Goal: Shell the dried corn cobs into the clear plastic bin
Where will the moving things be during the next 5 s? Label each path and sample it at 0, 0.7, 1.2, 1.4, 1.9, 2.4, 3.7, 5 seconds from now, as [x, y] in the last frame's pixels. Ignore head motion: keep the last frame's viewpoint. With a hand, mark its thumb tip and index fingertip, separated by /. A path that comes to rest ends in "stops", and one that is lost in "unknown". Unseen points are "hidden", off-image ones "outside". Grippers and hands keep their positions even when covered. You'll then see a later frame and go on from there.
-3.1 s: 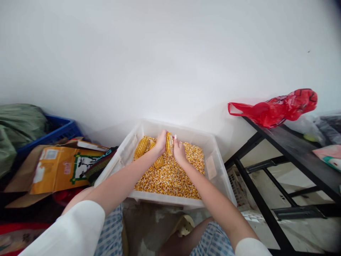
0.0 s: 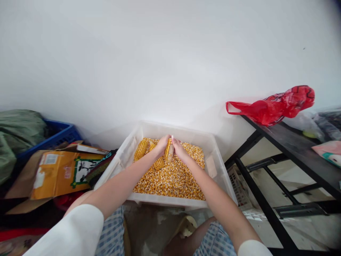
yellow dried corn cob: [169, 149] [167, 149] [168, 148] [169, 149] [169, 149] [169, 148] [166, 144] [162, 141]
left hand: [173, 137]/[179, 139] [172, 136]/[177, 139] [170, 133]/[174, 137] [171, 133]/[175, 137] [173, 133]/[177, 138] [167, 132]/[171, 136] [162, 133]/[166, 132] [158, 132]/[160, 131]
right hand: [173, 138]/[167, 139] [171, 139]/[167, 138] [170, 138]/[167, 136] [171, 137]/[167, 135] [170, 138]/[167, 137] [169, 139]/[167, 138] stops

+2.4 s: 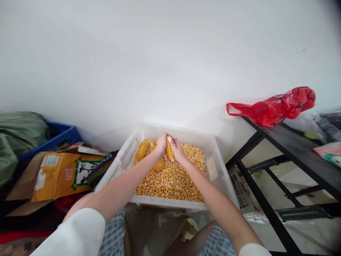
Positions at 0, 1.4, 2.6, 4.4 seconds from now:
yellow dried corn cob: [169, 149] [166, 146] [163, 143] [166, 143]
left hand: [168, 133]/[172, 137] [163, 134]/[167, 133] [158, 133]/[161, 132] [162, 131]/[165, 132]
right hand: [170, 140]/[167, 140] [167, 143]/[165, 146] [169, 142]/[165, 145] [172, 140]/[167, 148]

